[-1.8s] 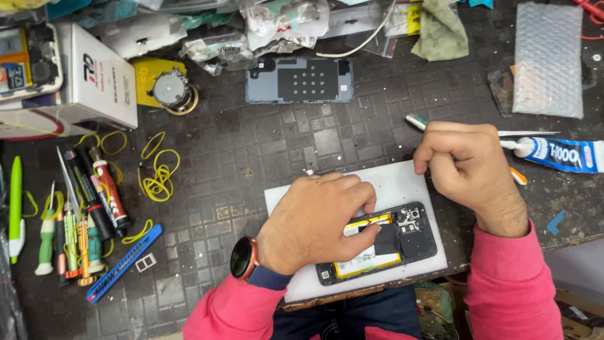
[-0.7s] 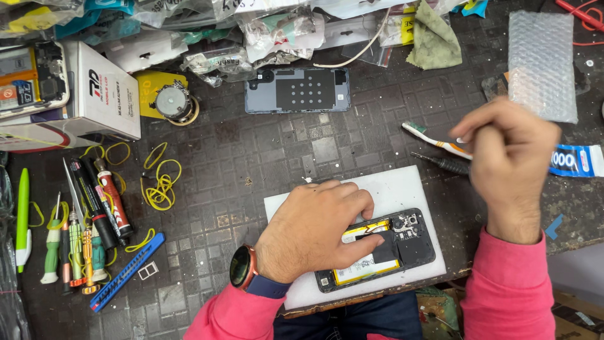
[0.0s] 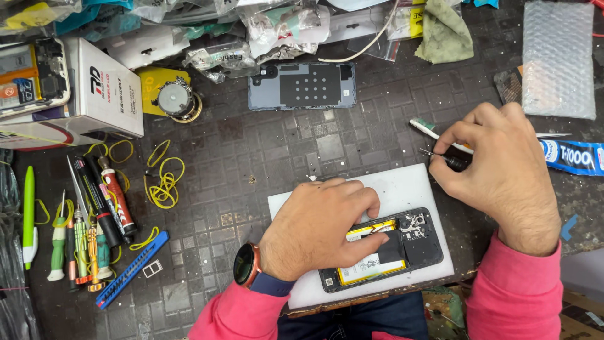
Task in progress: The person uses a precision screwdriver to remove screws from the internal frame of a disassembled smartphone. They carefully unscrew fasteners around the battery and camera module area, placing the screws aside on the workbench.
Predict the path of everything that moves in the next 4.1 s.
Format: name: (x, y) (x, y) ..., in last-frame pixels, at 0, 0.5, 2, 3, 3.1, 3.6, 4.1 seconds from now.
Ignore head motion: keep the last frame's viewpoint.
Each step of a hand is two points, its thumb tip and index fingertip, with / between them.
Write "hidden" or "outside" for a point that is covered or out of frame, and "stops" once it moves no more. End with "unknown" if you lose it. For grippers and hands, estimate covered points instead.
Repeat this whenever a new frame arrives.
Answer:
dark gray precision screwdriver: (458, 160) (445, 162) (529, 97) (538, 145) (539, 206) (479, 301) (484, 301)
left hand: (385, 239)/(365, 218) (396, 248)/(362, 217) (390, 231)/(362, 213) (375, 192)/(362, 197) (376, 189)/(361, 194) stops
right hand: (439, 158)/(445, 149) (454, 150)/(458, 144) (524, 138)/(511, 105) (528, 152)/(536, 137) (527, 203)/(542, 201) (457, 297)/(473, 290) (467, 305)/(480, 294)

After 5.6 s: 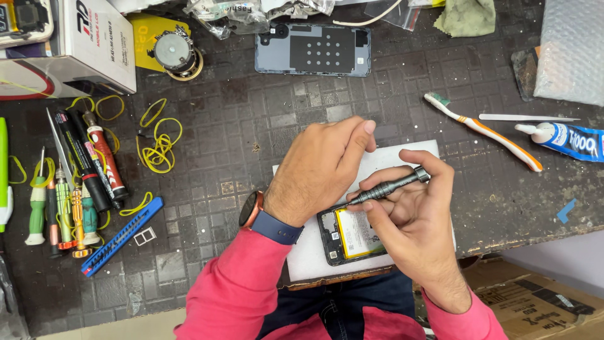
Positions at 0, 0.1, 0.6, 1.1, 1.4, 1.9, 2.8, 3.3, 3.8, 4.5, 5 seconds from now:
dark gray precision screwdriver: (385, 188) (385, 187) (382, 190) (383, 203) hidden hidden hidden hidden (345, 203) (351, 213) (355, 207)
left hand: (368, 124)/(366, 146) (367, 125)/(367, 147) (367, 123)/(366, 147) (356, 113)/(360, 133) (362, 119)/(363, 143) (356, 119)/(367, 139) (358, 119)/(367, 139) (357, 118)/(366, 139) (360, 121)/(366, 141) (352, 113)/(360, 137) (306, 175)/(320, 174)
right hand: (371, 204)/(404, 153) (371, 203)/(405, 153) (368, 205)/(402, 155) (366, 213)/(403, 175) (356, 231)/(357, 215) (362, 237)/(327, 205) (349, 239)/(334, 207) (347, 226)/(325, 196) (338, 220)/(364, 195) (340, 220)/(363, 208) (347, 221)/(374, 202)

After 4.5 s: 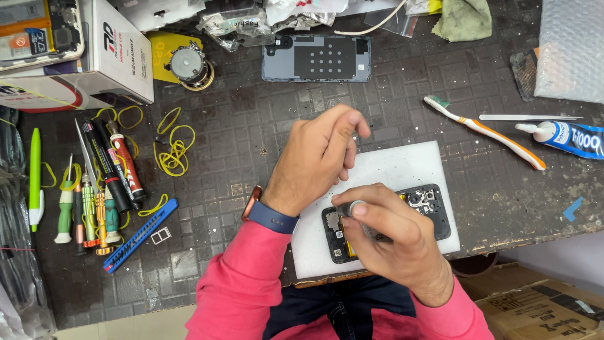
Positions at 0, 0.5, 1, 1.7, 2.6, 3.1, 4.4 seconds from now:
dark gray precision screwdriver: (352, 209) (355, 202) (343, 209) (345, 205) (348, 206) (343, 212) (480, 193)
left hand: (352, 115)/(361, 138) (308, 172)/(322, 172) (343, 272)/(324, 202) (340, 268)/(329, 203) (341, 268)/(328, 202) (342, 268)/(329, 204) (336, 266)/(323, 203)
right hand: (343, 217)/(361, 202) (348, 218)/(372, 196) (340, 225)/(351, 206) (334, 218)/(354, 197) (338, 224)/(355, 199) (333, 224)/(348, 205) (455, 192)/(528, 183)

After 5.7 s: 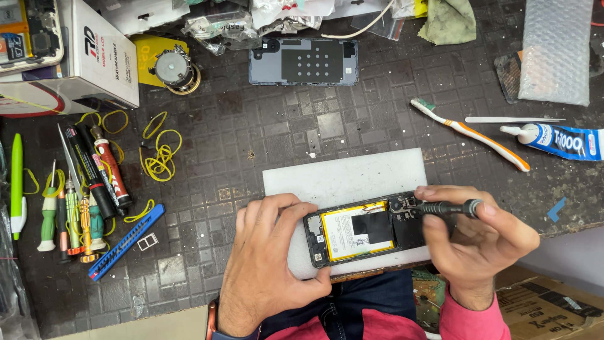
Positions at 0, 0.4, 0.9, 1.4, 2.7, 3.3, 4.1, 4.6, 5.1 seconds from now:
right hand: (433, 213)/(482, 203) (445, 216)/(488, 208) (436, 214)/(483, 201) (433, 210)/(491, 198) (435, 218)/(491, 210) (425, 221)/(489, 211) (435, 214)/(484, 208) (431, 217)/(475, 204) (431, 218)/(485, 211)

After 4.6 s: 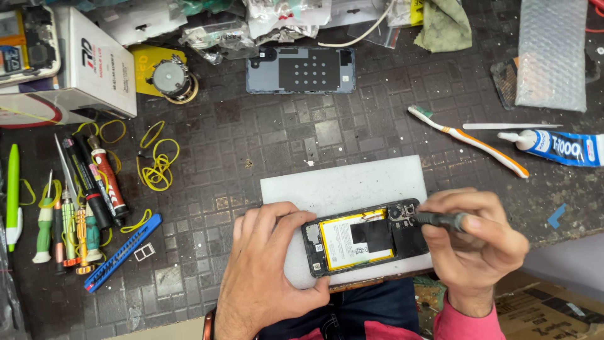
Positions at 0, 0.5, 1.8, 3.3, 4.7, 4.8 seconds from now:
dark gray precision screwdriver: (438, 219) (440, 222) (438, 224) (472, 202) (463, 207) (464, 210)
right hand: (428, 224)/(471, 211) (429, 225)/(481, 218) (420, 227)/(468, 218) (454, 204)/(521, 204) (448, 209)/(503, 210) (441, 209)/(500, 208)

